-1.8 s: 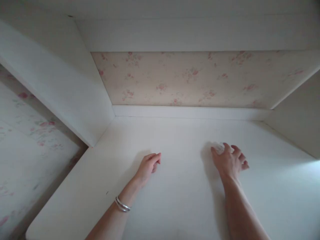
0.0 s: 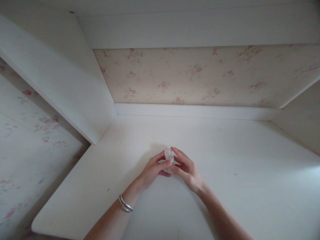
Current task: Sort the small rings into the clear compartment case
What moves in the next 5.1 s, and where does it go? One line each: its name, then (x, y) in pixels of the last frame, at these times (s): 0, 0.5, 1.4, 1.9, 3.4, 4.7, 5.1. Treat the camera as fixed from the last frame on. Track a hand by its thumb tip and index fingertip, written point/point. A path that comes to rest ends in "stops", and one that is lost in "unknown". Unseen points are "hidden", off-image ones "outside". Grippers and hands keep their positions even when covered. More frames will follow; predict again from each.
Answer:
clear plastic case: (169, 161) (173, 162) (175, 160) (167, 162) (134, 119) (168, 179) (167, 183)
left hand: (172, 162)/(175, 155) (174, 164)/(174, 153) (173, 162)/(172, 150) (168, 163)/(166, 149) (138, 124)/(134, 116) (172, 185)/(174, 168) (171, 184)/(174, 174)

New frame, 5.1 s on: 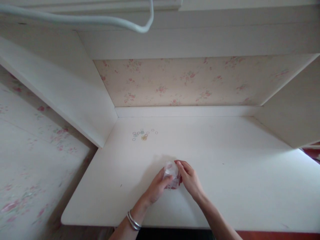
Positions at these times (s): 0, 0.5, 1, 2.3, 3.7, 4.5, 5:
clear plastic case: (171, 175) (174, 175) (174, 174) (231, 146) stops
left hand: (174, 176)/(175, 168) (170, 170)/(174, 171) (169, 167)/(173, 172) (178, 178)/(179, 178) (176, 179)/(176, 185) (143, 138)/(138, 134) (156, 132)/(149, 128)
right hand: (178, 163)/(173, 164) (180, 164)/(176, 162) (177, 178)/(174, 180) (237, 145)/(246, 146) (173, 172)/(172, 176) (171, 171)/(168, 173) (171, 172)/(168, 175)

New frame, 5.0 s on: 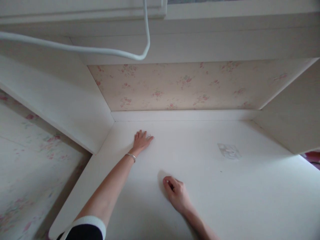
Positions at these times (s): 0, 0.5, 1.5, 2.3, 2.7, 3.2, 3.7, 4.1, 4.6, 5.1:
bunch of small colored rings: hidden hidden (164, 157) (170, 149) (174, 152) (171, 148) (170, 154) (170, 150) (172, 148) (172, 148)
left hand: (152, 138)/(146, 132) (176, 153)/(178, 148) (151, 170)/(154, 172) (154, 174)/(157, 175) (154, 175)/(157, 175) (154, 174)/(157, 176) (152, 170)/(155, 172) (152, 170)/(155, 170) (155, 171)/(158, 172) (166, 158)/(168, 156)
right hand: (165, 181)/(163, 184) (165, 181)/(163, 185) (161, 143)/(162, 137) (174, 153)/(170, 151) (181, 153)/(179, 151) (174, 154)/(171, 151) (163, 140)/(161, 137) (172, 144)/(171, 145) (182, 158)/(179, 159) (176, 161)/(173, 156)

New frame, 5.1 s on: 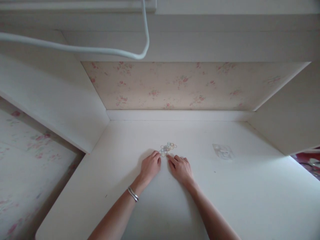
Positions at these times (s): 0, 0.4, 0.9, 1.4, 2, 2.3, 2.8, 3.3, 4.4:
left hand: (160, 158)/(163, 156) (163, 158)/(164, 158) (163, 161)/(164, 159) (162, 162)/(164, 162) (161, 162)/(163, 164) (159, 168)/(160, 169) (153, 170)/(154, 172) (152, 169)/(153, 171) (152, 169)/(152, 169)
right hand: (171, 161)/(168, 156) (172, 158)/(170, 158) (173, 154)/(170, 154) (175, 152)/(173, 152) (175, 156)/(173, 154) (175, 156)/(172, 151) (174, 157)/(172, 158) (165, 170)/(162, 171) (160, 173)/(158, 173)

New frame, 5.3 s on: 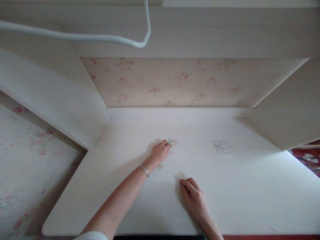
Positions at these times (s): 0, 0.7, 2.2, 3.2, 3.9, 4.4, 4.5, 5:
left hand: (170, 148)/(172, 148) (168, 146)/(169, 146) (159, 168)/(161, 169) (154, 163)/(156, 164) (152, 162)/(154, 162) (153, 162)/(155, 163) (154, 162)/(155, 163) (157, 163)/(158, 163)
right hand: (183, 185)/(178, 184) (182, 183)/(178, 183) (180, 177)/(177, 176) (180, 156)/(180, 160) (162, 168)/(159, 168) (168, 166)/(165, 167) (171, 168)/(169, 168) (176, 158)/(174, 156)

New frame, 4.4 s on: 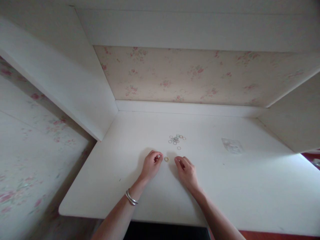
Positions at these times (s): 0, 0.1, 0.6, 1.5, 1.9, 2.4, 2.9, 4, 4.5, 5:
small orange ring: (179, 148) (179, 148) (179, 148) (174, 161) stops
left hand: (162, 156)/(164, 156) (163, 156)/(164, 157) (166, 157)/(166, 157) (165, 156)/(166, 157) (164, 156)/(165, 157) (167, 143)/(169, 144) (169, 138)/(172, 138) (176, 161)/(174, 163) stops
right hand: (177, 161)/(174, 161) (180, 162)/(177, 163) (185, 153)/(182, 151) (177, 162)/(174, 163) (174, 162)/(172, 162) (190, 158)/(187, 159) (192, 156)/(187, 156) (190, 157)/(185, 157) (191, 157)/(186, 157) (185, 153)/(182, 153)

